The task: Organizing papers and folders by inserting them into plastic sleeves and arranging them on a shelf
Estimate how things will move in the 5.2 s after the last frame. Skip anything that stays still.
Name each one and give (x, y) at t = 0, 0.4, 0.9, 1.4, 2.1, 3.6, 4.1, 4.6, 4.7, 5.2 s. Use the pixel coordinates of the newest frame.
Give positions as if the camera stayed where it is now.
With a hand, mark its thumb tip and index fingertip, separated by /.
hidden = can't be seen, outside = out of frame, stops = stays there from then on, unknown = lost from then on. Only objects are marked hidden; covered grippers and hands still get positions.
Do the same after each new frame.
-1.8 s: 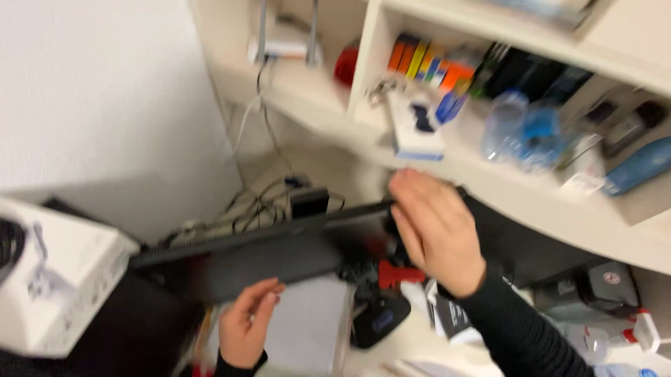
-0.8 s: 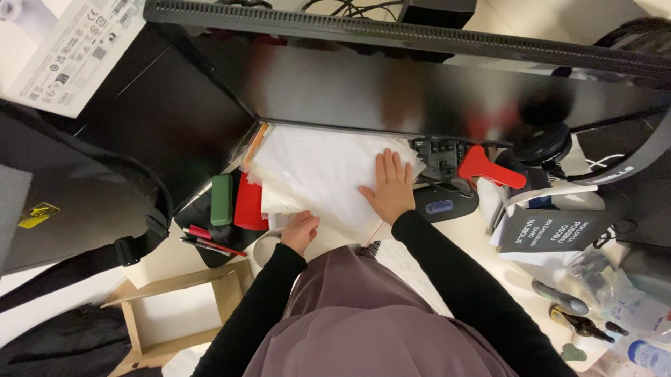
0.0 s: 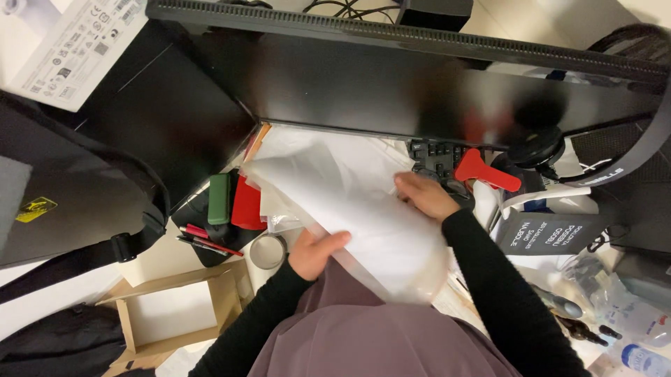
stack of white papers in plastic sleeves: (351, 222) (338, 227) (334, 199) (380, 142) (425, 166) hidden hidden hidden hidden hidden
left hand: (348, 235)/(341, 214) (379, 294)/(381, 266) (327, 286)/(345, 254) (307, 206)/(331, 181) (320, 175)/(333, 160) unknown
right hand: (396, 177)/(398, 173) (385, 201)/(381, 185) (414, 163)/(409, 152) (497, 123)/(491, 98) (509, 189)/(477, 147) unknown

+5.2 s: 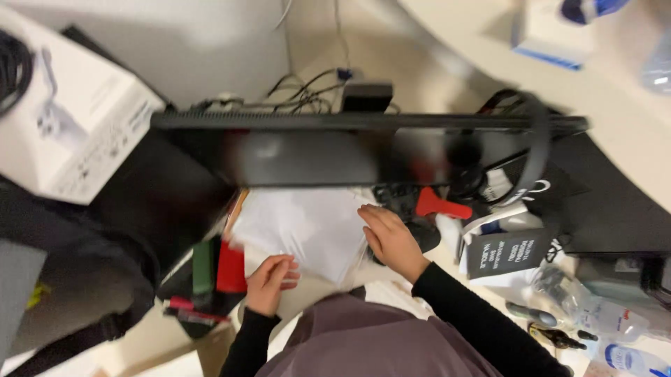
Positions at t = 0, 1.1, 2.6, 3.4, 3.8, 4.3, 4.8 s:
white paper in a clear plastic sleeve: (304, 228) (277, 250) (295, 253) (574, 158) outside outside outside
left hand: (284, 262)/(290, 259) (290, 273)/(287, 283) (282, 278)/(288, 268) (471, 197)/(473, 133) outside outside (438, 52)/(460, 47)
right hand: (365, 229)/(360, 213) (321, 238)/(320, 216) (393, 221)/(378, 187) (615, 179)/(570, 142) outside outside outside

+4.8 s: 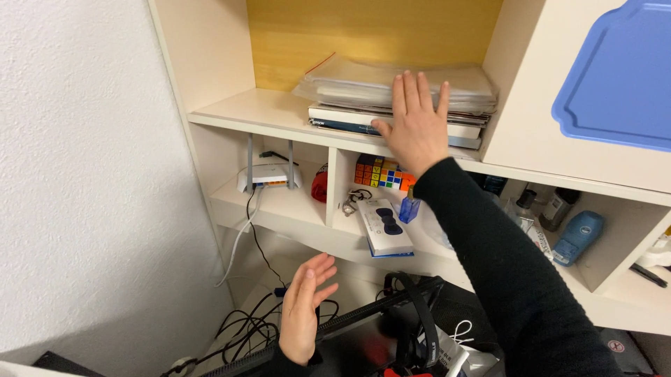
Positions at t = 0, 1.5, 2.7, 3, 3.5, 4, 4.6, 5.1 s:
white paper in a clear plastic sleeve: (396, 79) hidden hidden hidden hidden (349, 87) hidden hidden
white sheet in a clear plastic sleeve: outside outside outside outside (260, 314) (375, 56) (373, 75) (377, 77)
left hand: (307, 270)/(327, 255) outside outside outside outside/(243, 375) (261, 331)/(263, 308) (278, 325)/(264, 309) (279, 325)/(264, 313)
right hand: (370, 119)/(397, 74) outside outside outside/(313, 368) (365, 290)/(340, 271) (408, 59)/(398, 51) (366, 107)/(380, 66) (360, 142)/(382, 92)

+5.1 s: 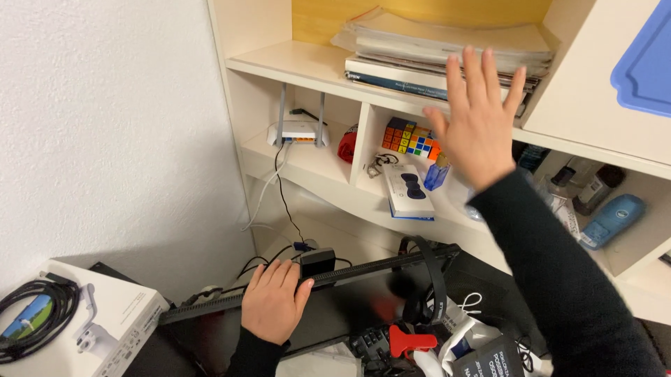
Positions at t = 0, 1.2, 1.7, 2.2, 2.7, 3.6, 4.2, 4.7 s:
bundle of cream papers and plastic sleeves: (320, 362) (320, 362) outside outside outside outside outside (229, 367)
left hand: (310, 281)/(296, 268) outside outside outside outside outside outside outside
right hand: (420, 107)/(451, 56) outside outside outside outside outside (331, 368)/(328, 351) (362, 352)/(351, 320)

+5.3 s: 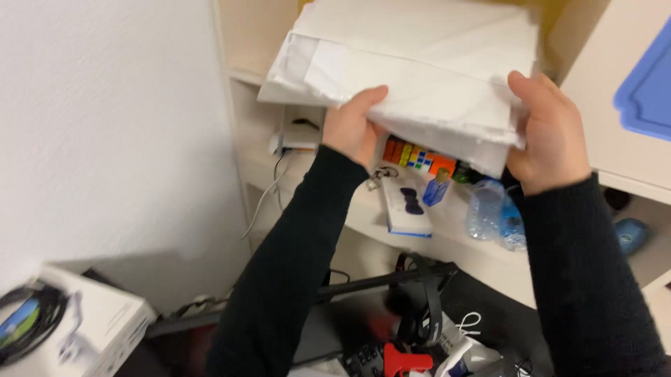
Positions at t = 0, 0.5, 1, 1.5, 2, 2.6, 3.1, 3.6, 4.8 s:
bundle of cream papers and plastic sleeves: (404, 68) (452, 55) (452, 68) stops
left hand: (383, 95)/(381, 92) (412, 63)/(413, 83) (352, 276)/(360, 257) outside outside outside outside outside outside
right hand: (506, 90)/(500, 75) (472, 70)/(467, 40) (442, 98)/(462, 54) (350, 331)/(346, 310) outside outside outside outside outside

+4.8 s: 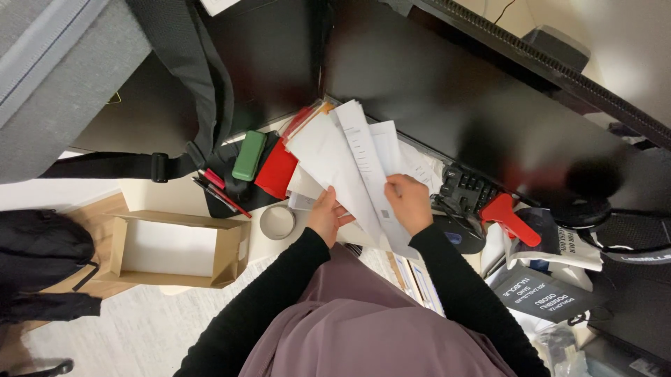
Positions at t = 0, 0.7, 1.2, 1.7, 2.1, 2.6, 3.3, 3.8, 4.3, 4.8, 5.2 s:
stack of loose white sheets: (356, 173) (362, 168) (344, 191) (324, 167) (472, 54) hidden hidden hidden hidden hidden hidden
left hand: (331, 187)/(342, 184) (342, 190)/(334, 181) (329, 206)/(319, 199) (307, 208)/(301, 167) (390, 124)/(378, 76) outside unknown
right hand: (385, 186)/(385, 182) (357, 197)/(353, 171) (404, 198)/(413, 200) (419, 213)/(425, 173) (528, 182)/(535, 145) unknown

